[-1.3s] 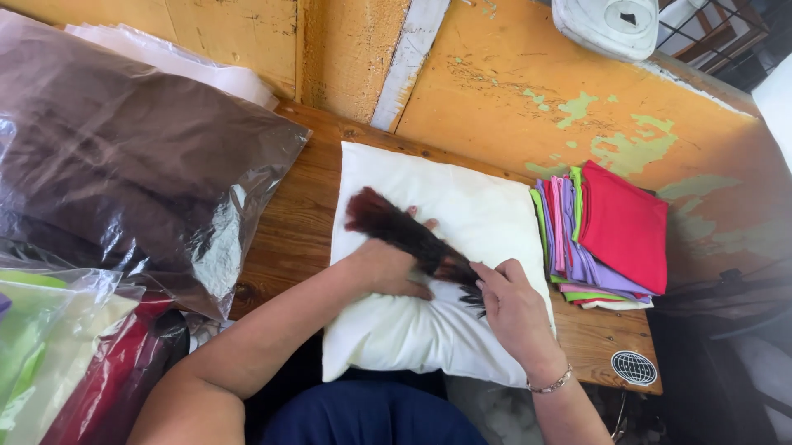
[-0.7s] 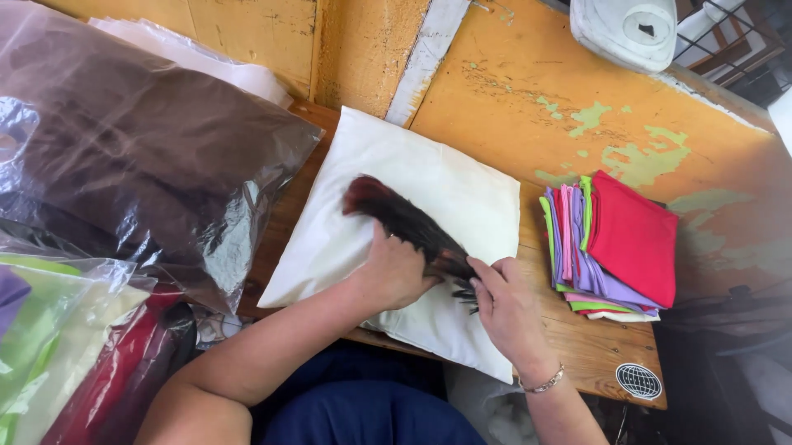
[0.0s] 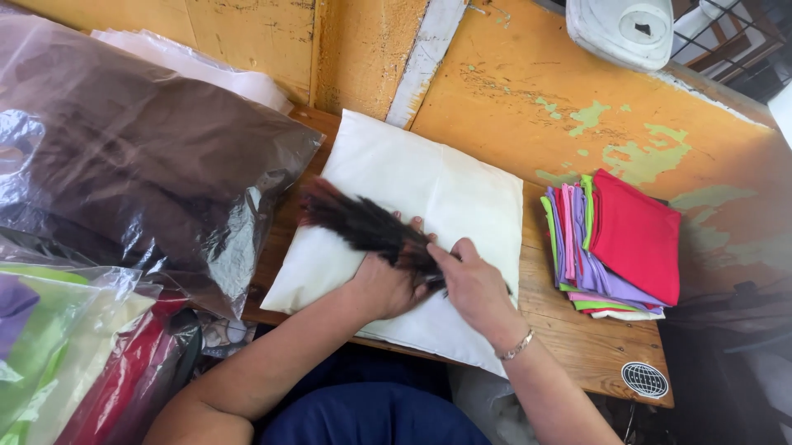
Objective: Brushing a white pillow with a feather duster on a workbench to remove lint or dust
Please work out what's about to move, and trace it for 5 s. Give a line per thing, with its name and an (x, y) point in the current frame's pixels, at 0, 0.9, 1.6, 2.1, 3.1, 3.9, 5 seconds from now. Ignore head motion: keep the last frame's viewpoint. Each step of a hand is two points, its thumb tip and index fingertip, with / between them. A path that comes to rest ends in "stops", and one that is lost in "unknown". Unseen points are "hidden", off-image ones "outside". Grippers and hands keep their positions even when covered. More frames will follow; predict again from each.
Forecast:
dark feather duster: (377, 231) (528, 224) (542, 249) stops
left hand: (436, 284)/(438, 243) (440, 283)/(431, 243) (444, 219)/(437, 197) (427, 212)/(416, 184) (424, 212)/(408, 180) (424, 210)/(408, 179) (431, 215)/(413, 184)
right hand: (448, 266)/(430, 248) (545, 266)/(545, 258) (450, 221)/(461, 201) (439, 216)/(457, 196) (456, 211)/(477, 196) (460, 217)/(478, 199) (461, 216)/(480, 198)

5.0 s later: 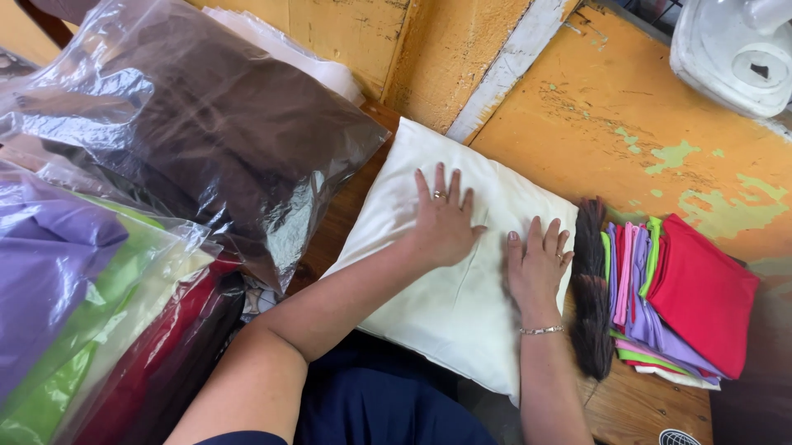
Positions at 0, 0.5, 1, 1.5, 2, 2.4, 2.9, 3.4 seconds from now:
left hand: (484, 227)/(470, 193) (476, 246)/(464, 210) (477, 245)/(472, 212) (445, 220)/(435, 189) (480, 249)/(473, 215) (479, 256)/(476, 226) (372, 170)/(389, 124) (349, 147)/(349, 120)
right hand: (513, 235)/(535, 220) (510, 252)/(535, 234) (509, 257)/(528, 236) (536, 265)/(557, 250) (535, 271)/(561, 257) (537, 267)/(546, 262) (495, 244)/(505, 232) (433, 203)/(437, 190)

